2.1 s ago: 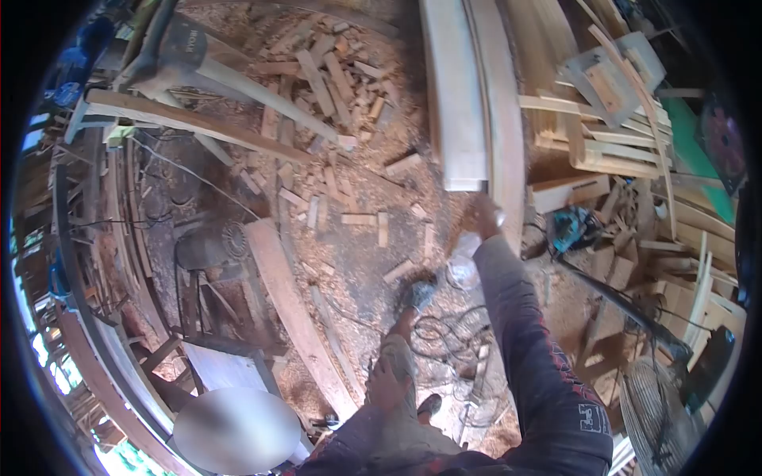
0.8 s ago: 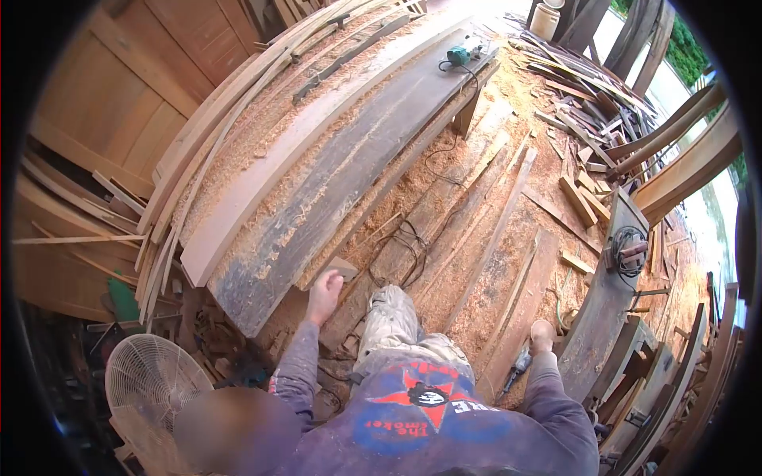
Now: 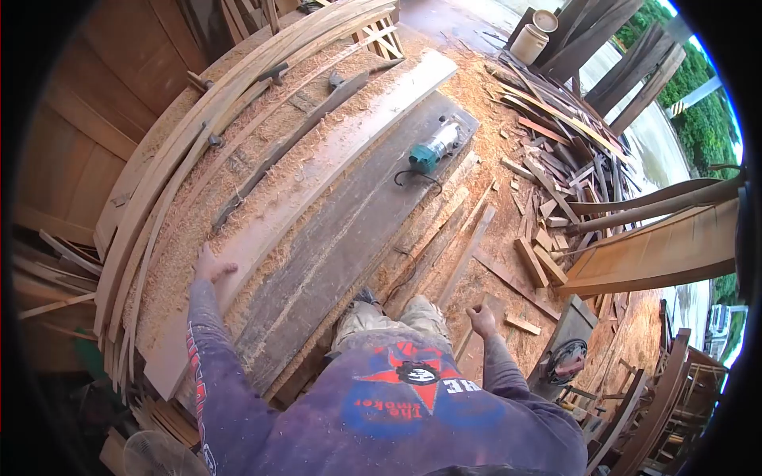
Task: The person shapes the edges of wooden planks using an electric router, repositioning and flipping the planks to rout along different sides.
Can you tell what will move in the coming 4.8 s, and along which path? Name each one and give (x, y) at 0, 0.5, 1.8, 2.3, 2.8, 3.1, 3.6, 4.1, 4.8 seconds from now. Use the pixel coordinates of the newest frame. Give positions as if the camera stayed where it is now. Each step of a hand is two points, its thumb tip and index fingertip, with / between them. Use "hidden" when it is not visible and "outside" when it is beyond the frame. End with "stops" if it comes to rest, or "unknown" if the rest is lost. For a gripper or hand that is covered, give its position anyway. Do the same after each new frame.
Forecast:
long pale wooden plank: (292, 190) (295, 196) (284, 172) (298, 199) (313, 174) (286, 200) (305, 166) (322, 171) (312, 161)
left hand: (235, 270)/(205, 242) (246, 280)/(215, 254) (241, 277)/(224, 267) (252, 299)/(241, 276) (260, 296)/(251, 280) (258, 276)/(239, 258) (223, 317)/(223, 328) (251, 311)/(274, 332) (207, 276)/(217, 276)
right hand: (466, 310)/(474, 311) (382, 153)/(368, 123) (368, 119)/(343, 98) (380, 125)/(367, 119) (390, 119)/(373, 118) (363, 133)/(350, 118) (413, 79)/(432, 65) (438, 68)/(432, 76) (424, 55)/(434, 64)

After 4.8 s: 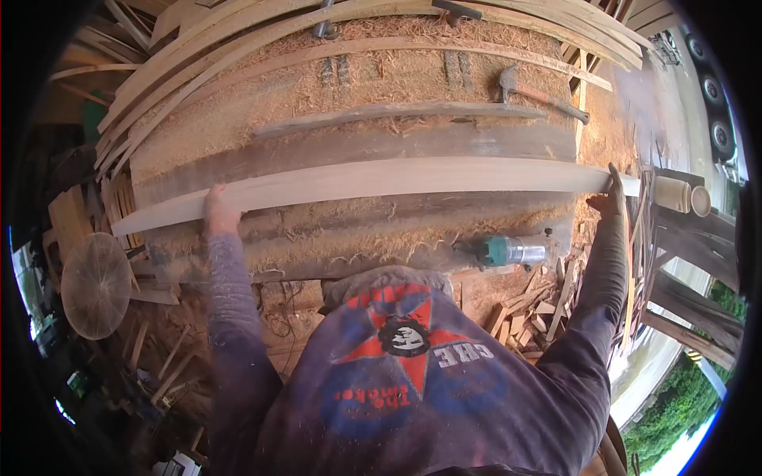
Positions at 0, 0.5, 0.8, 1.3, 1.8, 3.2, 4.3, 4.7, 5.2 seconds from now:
long pale wooden plank: (399, 177) (397, 194) (403, 206) (422, 207) (438, 199) (394, 144) stops
teal corded electric router: (512, 252) (512, 252) (512, 252) (512, 252) (512, 252) (398, 280) (487, 249) (468, 268) (545, 267)
left hand: (219, 180)/(230, 181) (227, 212)/(227, 209) (228, 234)/(220, 224) (231, 227)/(232, 223) (232, 202)/(234, 202) (382, 348)/(379, 298) (516, 292)/(527, 263) (472, 311)/(497, 279) (491, 403)/(512, 372)
right hand: (607, 169)/(603, 178) (603, 193)/(601, 187) (629, 203)/(625, 196) (622, 196)/(618, 193) (623, 206)/(624, 218) (360, 340)/(376, 310) (499, 303)/(517, 264) (472, 309)/(499, 283) (574, 301)/(600, 304)

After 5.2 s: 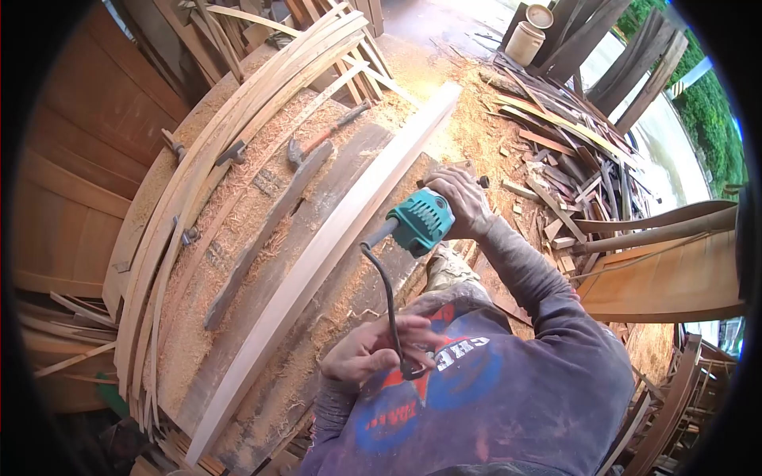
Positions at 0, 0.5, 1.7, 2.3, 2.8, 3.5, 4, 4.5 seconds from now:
long pale wooden plank: (333, 232) (375, 176) (344, 219) (334, 233) (332, 239) (325, 248) (320, 256) (309, 270)
teal corded electric router: (429, 217) (504, 73) (484, 59) (469, 52) (463, 50) (459, 48) (455, 52) (434, 70)
left hand: (405, 351)/(422, 311) (449, 116)/(429, 94) (465, 98)/(438, 77) (463, 91)/(433, 83) (461, 90)/(430, 85) (456, 91)/(425, 84) (444, 97)/(419, 87) (433, 118)/(399, 110)
right hand: (428, 209)/(429, 184) (491, 58)/(497, 50) (457, 73)/(458, 57) (453, 66)/(446, 59) (453, 66)/(443, 53) (452, 65)/(440, 52) (444, 69)/(438, 60) (423, 91)/(415, 78)

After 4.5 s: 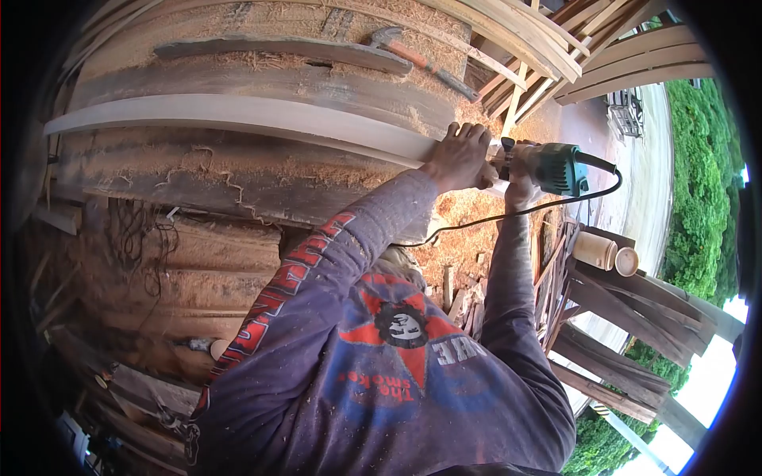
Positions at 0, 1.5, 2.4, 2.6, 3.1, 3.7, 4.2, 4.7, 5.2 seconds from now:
long pale wooden plank: (244, 113) (228, 111) (189, 107) (186, 106) (174, 107) (214, 110) stops
teal corded electric router: (545, 167) (378, 89) (204, 64) (165, 67) (140, 69) (128, 75) (240, 64) (483, 138) (336, 74)
left hand: (485, 180)/(481, 137) (347, 142)/(320, 87) (216, 121)/(185, 86) (192, 121)/(167, 89) (165, 119)/(141, 94) (254, 225)/(267, 231) (330, 239)/(330, 242) (340, 230)/(338, 228) (230, 240)/(234, 243)
right hand: (515, 160)/(530, 146) (335, 96)/(344, 81) (184, 91)/(189, 67) (150, 92)/(157, 70) (128, 96)/(134, 75) (122, 99)/(134, 64) (218, 102)/(211, 75) (442, 133)/(455, 108) (293, 99)/(293, 73)

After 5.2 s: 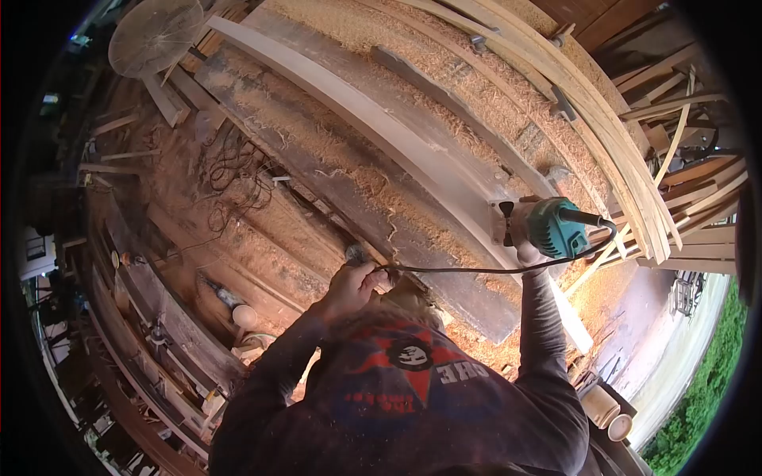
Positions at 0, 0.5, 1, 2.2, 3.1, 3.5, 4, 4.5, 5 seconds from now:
teal corded electric router: (547, 226) (435, 102) (368, 53) (250, 8) (252, 10) (329, 40) (273, 11) (230, 1) (200, 1)
left hand: (383, 276)/(380, 278) (296, 248)/(301, 246) (246, 225)/(244, 220) (202, 120)/(200, 117) (192, 121)/(193, 118) (202, 147)/(204, 141) (189, 138)/(190, 133) (177, 104)/(179, 102) (183, 92)/(185, 90)
right hand: (509, 220)/(520, 201) (401, 117)/(412, 99) (344, 69)/(357, 51) (242, 25)/(244, 17) (243, 26)/(248, 15) (316, 50)/(321, 45) (262, 25)/(272, 14) (223, 15)/(228, 5) (197, 13)/(199, 9)

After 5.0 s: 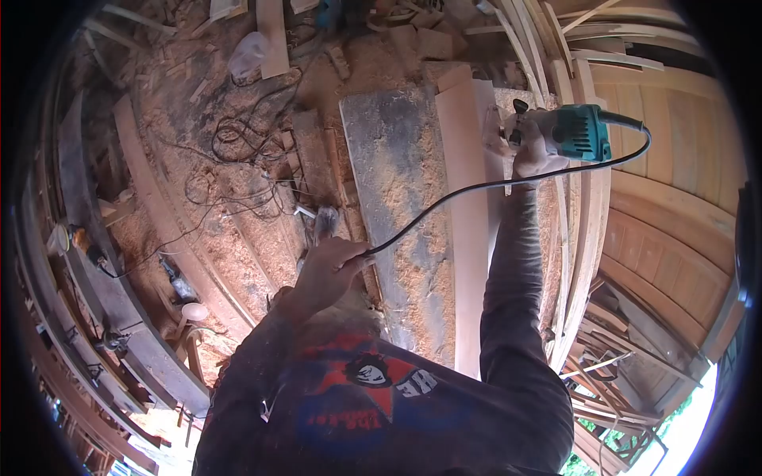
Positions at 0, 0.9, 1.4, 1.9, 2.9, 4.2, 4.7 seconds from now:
teal corded electric router: (564, 132) (552, 69) (550, 64) (545, 60) (527, 53) (541, 144) (538, 287)
left hand: (368, 262)/(368, 250) (370, 239)/(369, 226) (368, 237)/(368, 223) (357, 238)/(356, 221) (346, 253)/(347, 239) (345, 310)/(341, 297) (352, 399)/(353, 391)
right hand: (529, 124)/(537, 119) (515, 62)/(517, 60) (514, 60)/(516, 53) (511, 56)/(513, 49) (482, 57)/(496, 47) (500, 145)/(524, 126) (503, 282)/(518, 273)

